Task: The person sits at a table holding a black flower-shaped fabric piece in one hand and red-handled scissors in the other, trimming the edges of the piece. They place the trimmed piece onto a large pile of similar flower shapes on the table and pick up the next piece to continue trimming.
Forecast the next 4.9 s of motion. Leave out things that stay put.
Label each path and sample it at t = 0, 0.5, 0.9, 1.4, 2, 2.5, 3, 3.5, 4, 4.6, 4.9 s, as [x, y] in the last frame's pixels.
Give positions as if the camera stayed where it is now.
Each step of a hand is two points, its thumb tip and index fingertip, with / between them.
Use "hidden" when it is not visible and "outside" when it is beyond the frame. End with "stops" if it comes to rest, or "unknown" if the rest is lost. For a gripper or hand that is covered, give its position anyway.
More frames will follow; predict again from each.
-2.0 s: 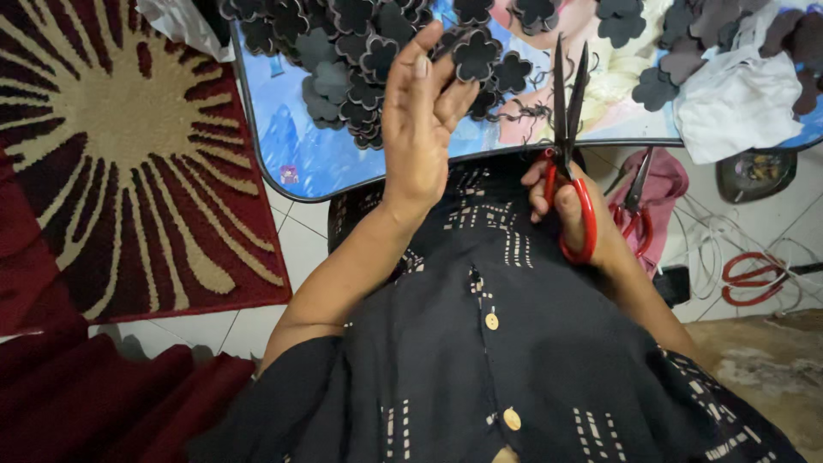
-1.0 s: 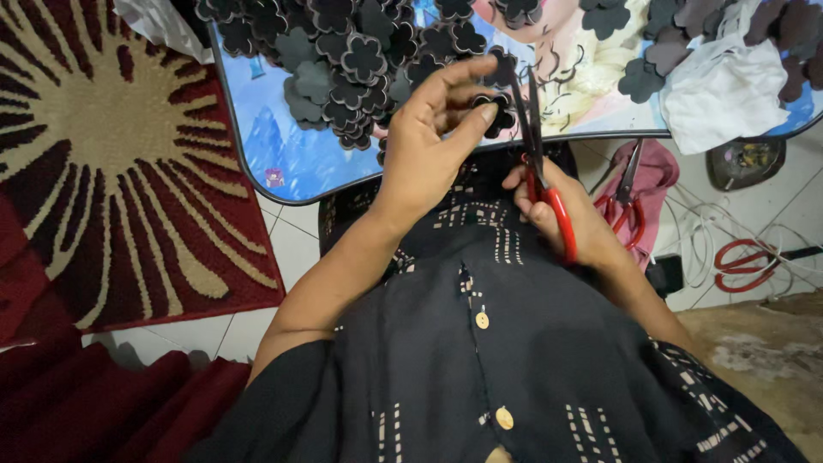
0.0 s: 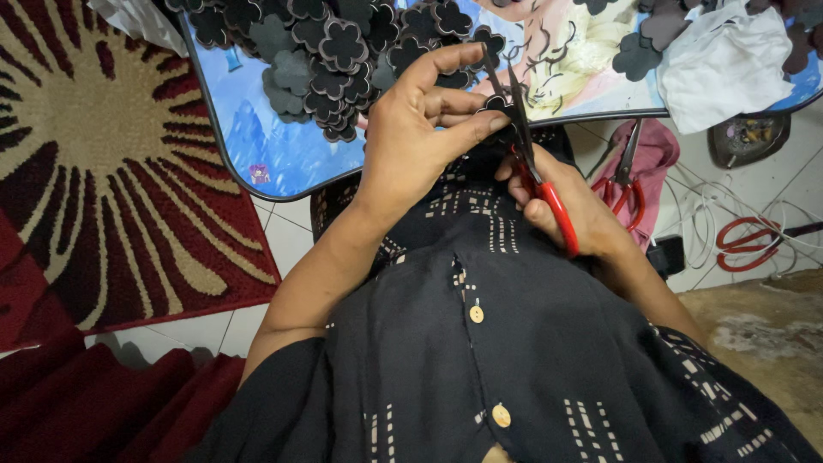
left hand: [497, 123]/[475, 51] [491, 118]/[469, 49] [490, 115]/[467, 48] [488, 113]/[467, 49] [486, 110]/[467, 51] [487, 108]/[466, 53] [490, 111]/[470, 51] [496, 105]/[488, 67] [500, 115]/[497, 100] [508, 122]/[503, 105] [512, 121]/[508, 106]

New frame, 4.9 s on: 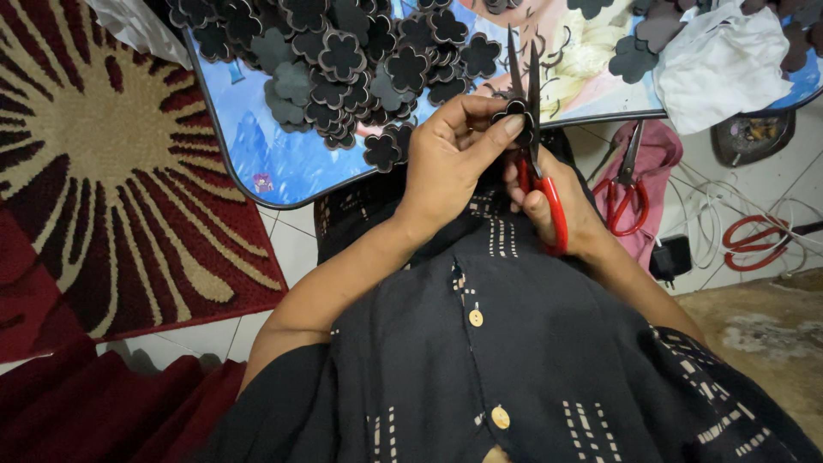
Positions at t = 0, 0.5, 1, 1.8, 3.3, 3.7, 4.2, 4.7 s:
red-handled scissors: [532, 147] [533, 148] [530, 154] [534, 161] [567, 137] [545, 135] stops
black fabric flower: [513, 122] [513, 124] [503, 127] [490, 130] hidden hidden hidden hidden
left hand: [512, 125]/[508, 110] [511, 126]/[508, 109] [501, 131]/[500, 109] [487, 127]/[487, 107] [482, 15]/outside [480, 65]/[475, 31] outside outside
right hand: [529, 201]/[505, 167] [538, 201]/[506, 156] [532, 203]/[522, 188] [533, 208]/[537, 194] [566, 179]/[553, 179] [545, 184]/[536, 182] stops

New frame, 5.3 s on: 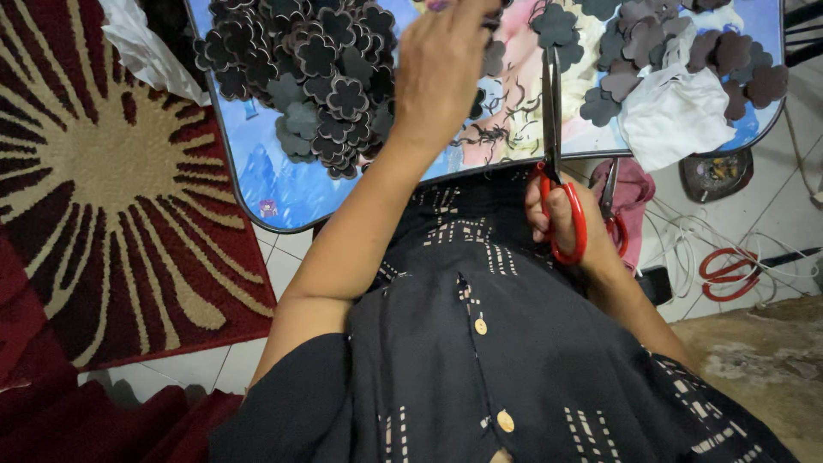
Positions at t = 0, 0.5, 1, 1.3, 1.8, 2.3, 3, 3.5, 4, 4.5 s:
red-handled scissors: [553, 163] [557, 160] [535, 170] [527, 180] [560, 168] [627, 136] [531, 185] [529, 185] stops
black fabric flower: hidden hidden [482, 93] [494, 129] [496, 140] [512, 163] [502, 151] [498, 151] [496, 151] [490, 152]
left hand: [487, 30]/[486, 7] [459, 24]/[450, 12] [484, 101]/[482, 69] [494, 131]/[491, 113] [496, 143]/[495, 125] [510, 167]/[509, 136] [505, 154]/[498, 109] [501, 154]/[492, 109] [499, 151]/[490, 107] [492, 154]/[478, 90]
right hand: [556, 191]/[532, 201] [576, 180]/[532, 202] [540, 207]/[513, 204] [527, 231]/[504, 205] [555, 208]/[516, 187] [544, 156]/[560, 144] [527, 235]/[505, 199] [530, 233]/[505, 210] [530, 233]/[510, 217] [524, 235]/[519, 224]

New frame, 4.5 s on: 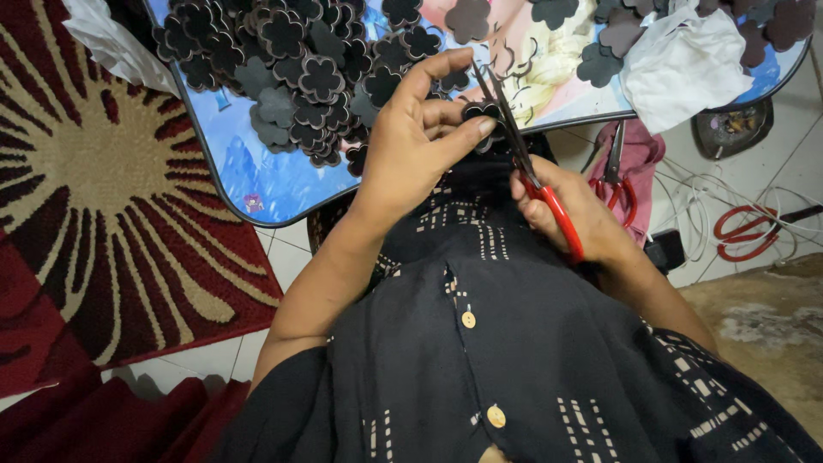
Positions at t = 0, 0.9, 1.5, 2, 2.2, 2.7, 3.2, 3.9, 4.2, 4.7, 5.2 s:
red-handled scissors: [522, 158] [536, 148] [521, 143] [524, 142] [523, 141] [523, 141] [517, 147] stops
black fabric flower: [484, 123] [472, 95] [490, 105] [492, 108] [491, 108] [487, 107] [476, 106] [470, 104] stops
left hand: [486, 126]/[467, 57] [478, 102]/[464, 45] [491, 107]/[484, 85] [493, 110]/[485, 89] [494, 109]/[485, 88] [491, 111]/[480, 88] [480, 111]/[476, 83] [472, 107]/[456, 72] [470, 106]/[451, 70] [466, 104]/[449, 68] [471, 99]/[456, 71]
right hand: [525, 210]/[521, 198] [536, 201]/[509, 172] [519, 197]/[497, 170] [520, 197]/[504, 173] [519, 195]/[507, 176] [521, 197]/[511, 179] [516, 200]/[519, 191] [515, 204]/[524, 197] [513, 205]/[527, 198] [512, 202]/[526, 202] [517, 198]/[507, 191]

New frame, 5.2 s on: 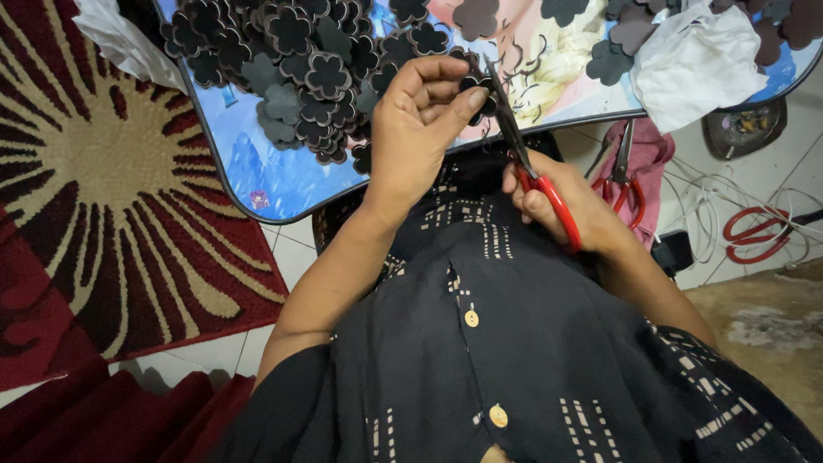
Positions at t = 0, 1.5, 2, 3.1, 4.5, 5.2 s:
red-handled scissors: [519, 148] [521, 138] [535, 133] [520, 141] stops
black fabric flower: [477, 96] [499, 114] [486, 97] [481, 104] [495, 111] [501, 112]
left hand: [478, 96]/[463, 68] [499, 115]/[495, 103] [486, 103]/[472, 77] [483, 105]/[477, 74] [492, 111]/[477, 102] [496, 114]/[478, 106]
right hand: [523, 198]/[513, 190] [522, 193]/[507, 174] [534, 176]/[513, 172] [524, 192]/[503, 178] stops

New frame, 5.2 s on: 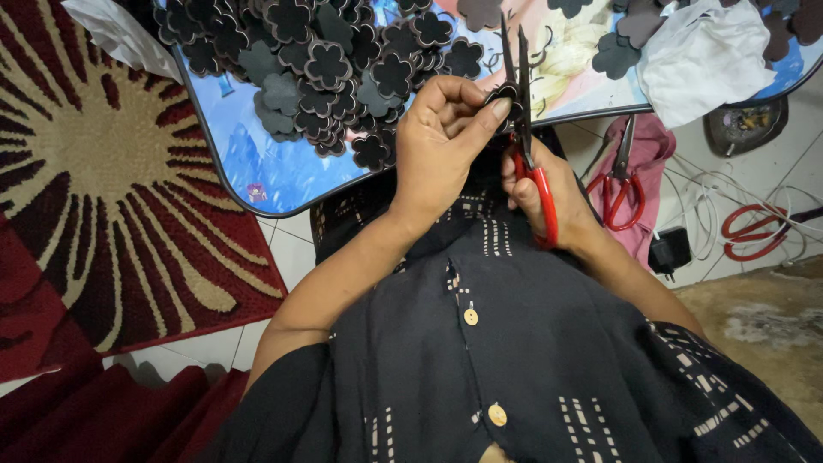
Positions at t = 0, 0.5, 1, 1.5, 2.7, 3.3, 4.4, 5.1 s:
black fabric flower: [503, 105] [497, 107] [487, 105] [482, 102] [469, 90] [486, 98] [480, 102] [489, 100]
left hand: [498, 108]/[480, 100] [493, 107]/[477, 95] [489, 107]/[473, 90] [485, 105]/[470, 84] [471, 92]/[453, 51] [486, 109]/[468, 61] [483, 111]/[463, 61] [489, 106]/[480, 77]
right hand: [521, 189]/[508, 172] [524, 190]/[511, 176] [529, 194]/[514, 184] [532, 194]/[520, 188] [524, 197]/[526, 195] [524, 196]/[508, 177] [522, 197]/[518, 188] [525, 191]/[504, 176]

